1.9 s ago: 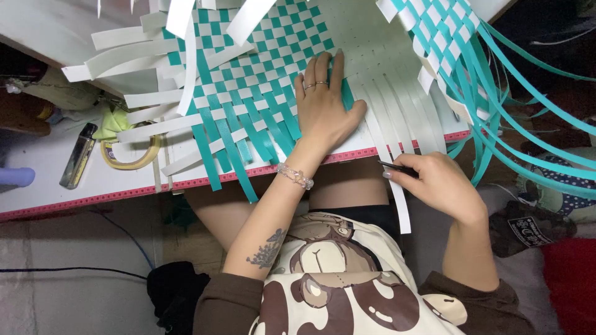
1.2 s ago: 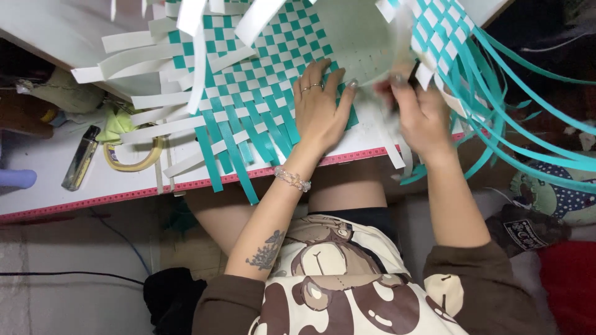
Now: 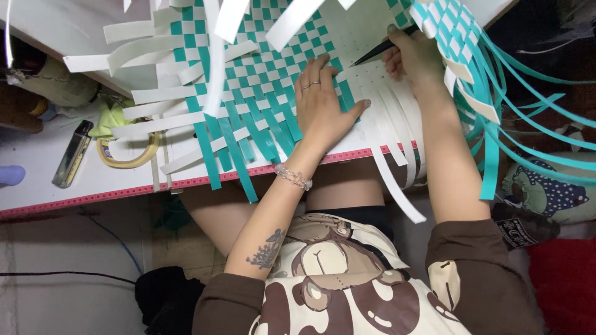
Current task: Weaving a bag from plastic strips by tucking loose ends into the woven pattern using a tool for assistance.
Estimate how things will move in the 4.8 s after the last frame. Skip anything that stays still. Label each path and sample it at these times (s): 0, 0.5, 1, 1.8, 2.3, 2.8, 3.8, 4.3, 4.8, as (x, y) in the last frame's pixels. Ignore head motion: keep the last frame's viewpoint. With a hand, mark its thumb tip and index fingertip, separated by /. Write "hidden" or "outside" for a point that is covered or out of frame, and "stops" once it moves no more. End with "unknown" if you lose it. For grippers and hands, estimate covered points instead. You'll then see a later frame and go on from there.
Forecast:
left hand: (367, 101)/(338, 73) (369, 101)/(339, 73) (369, 100)/(338, 74) (367, 101)/(340, 73) (370, 96)/(343, 79) (368, 95)/(340, 69) (368, 95)/(345, 72) (370, 107)/(347, 66) (373, 103)/(351, 66)

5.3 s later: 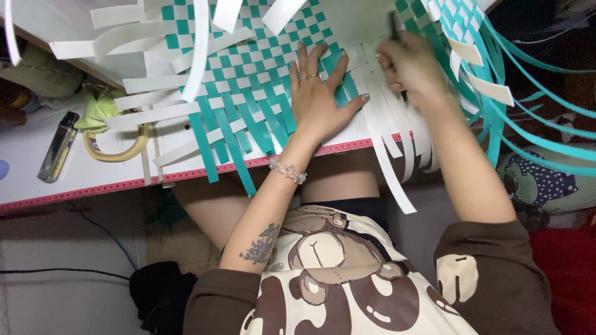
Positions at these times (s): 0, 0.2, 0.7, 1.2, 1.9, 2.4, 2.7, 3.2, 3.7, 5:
black tweezers: (396, 42) (371, 40) (365, 46) (371, 46) (380, 22) (368, 25) (378, 42) (387, 62) (402, 51) (388, 38)
left hand: (366, 96)/(347, 56) (365, 98)/(347, 58) (367, 98)/(348, 61) (367, 99)/(347, 62) (365, 99)/(353, 52) (367, 101)/(349, 61) (366, 101)/(348, 58) (365, 102)/(348, 60) (364, 103)/(342, 66) (364, 104)/(337, 80)
right hand: (381, 45)/(380, 51) (351, 57)/(357, 61) (352, 67)/(360, 67) (357, 70)/(361, 60) (365, 32)/(376, 46) (344, 20)/(355, 35) (362, 58)/(362, 56) (368, 83)/(379, 76) (377, 58)/(378, 51) (366, 57)/(367, 50)

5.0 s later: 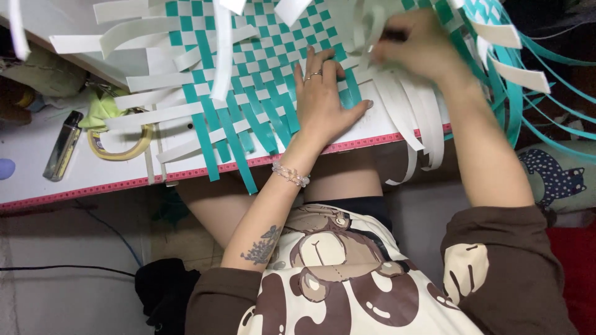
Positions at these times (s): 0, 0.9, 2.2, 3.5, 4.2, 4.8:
black tweezers: (394, 35) (412, 42) (373, 139) (437, 208) (372, 109) (381, 119)
left hand: (369, 103)/(342, 79) (353, 98)/(339, 80) (340, 85)/(341, 61) (334, 82)/(346, 63) (331, 78)/(337, 67) (363, 90)/(383, 65)
right hand: (372, 55)/(373, 48) (390, 68)/(402, 63) (361, 142)/(369, 112) (402, 197)/(403, 182) (364, 113)/(368, 87) (373, 121)/(370, 89)

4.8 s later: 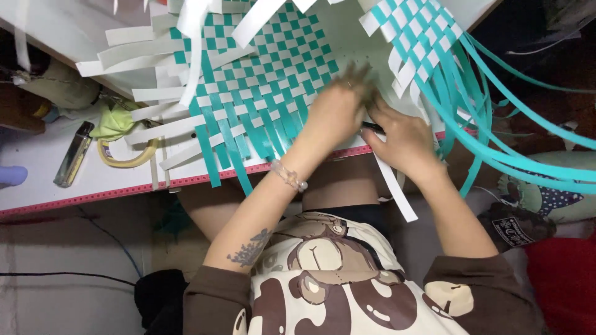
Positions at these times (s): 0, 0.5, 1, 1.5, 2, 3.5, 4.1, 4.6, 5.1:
black tweezers: (374, 128) (439, 126) (424, 73) (417, 71) (404, 70) (411, 28) (384, 62) (374, 69) (383, 63)
left hand: (357, 101)/(375, 78) (408, 142)/(416, 94) (414, 144)/(426, 109) (414, 141)/(427, 110) (414, 141)/(425, 110) (420, 145)/(434, 113) (421, 147)/(418, 114) (348, 94)/(342, 54) (350, 79)/(339, 54)
right hand: (367, 130)/(363, 100) (417, 122)/(404, 130) (422, 63)/(410, 73) (392, 76)/(390, 75) (383, 72)/(380, 72) (396, 48)/(399, 46) (396, 66)/(406, 52) (382, 77)/(386, 52) (386, 71)/(385, 58)

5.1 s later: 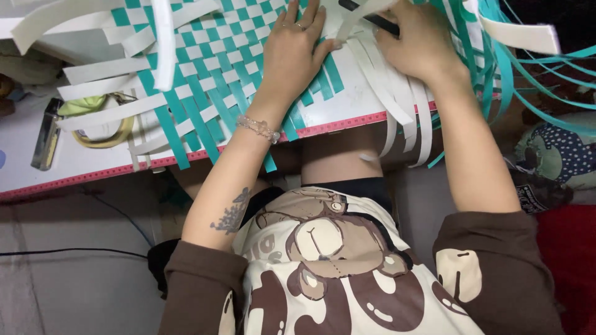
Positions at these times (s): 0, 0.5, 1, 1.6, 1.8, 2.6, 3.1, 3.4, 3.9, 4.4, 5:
black tweezers: (374, 19) (378, 28) (382, 37) (381, 25) (392, 40) (387, 75) (389, 74) (391, 49) (353, 90) (351, 86) (354, 60)
teal and white woven bag: (286, 28) (286, 16) (288, 19) (290, 16) (287, 19) (293, 16) (294, 18) (290, 13) (291, 18) (280, 33) (275, 32)
left hand: (338, 40)/(322, 10) (333, 35)/(345, 37) (375, 40)/outside (375, 38)/outside (376, 49)/outside (354, 47)/(349, 7) (349, 40)/(360, 6) (354, 43)/(363, 8) (326, 46)/(347, 11) (316, 65)/(306, 17) (307, 48)/(305, 24)
right hand: (377, 29)/(377, 12) (401, 6)/outside (389, 49)/(388, 24) (396, 39)/(385, 6) (393, 50)/(392, 23) (390, 86)/(388, 59) (393, 81)/(388, 58) (389, 60)/(384, 36) (349, 96)/(340, 79) (347, 95)/(340, 77) (344, 70)/(346, 56)

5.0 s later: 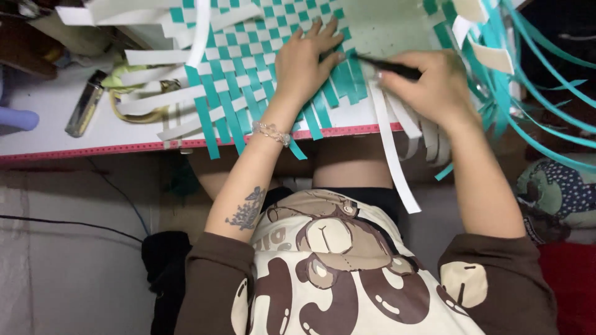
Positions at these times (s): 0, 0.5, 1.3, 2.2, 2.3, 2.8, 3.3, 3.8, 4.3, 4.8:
black tweezers: (389, 67) (378, 26) stops
teal and white woven bag: (315, 35) (308, 30) (300, 34) (301, 34) (302, 32) (299, 33) stops
left hand: (342, 54)/(343, 32) (338, 55)/(341, 35) (326, 64)/(329, 15) (333, 62)/(327, 19) (333, 62)/(328, 17) (330, 60)/(327, 18) (327, 60)/(327, 17) stops
right hand: (378, 75)/(381, 63) (344, 66)/(335, 50) (336, 88)/(335, 71) (347, 41)/(343, 39) (342, 42)/(340, 46) (331, 63)/(330, 54) (327, 58)/(331, 45) (340, 55)/(334, 51) (338, 48)/(333, 46) (342, 51)/(333, 45)

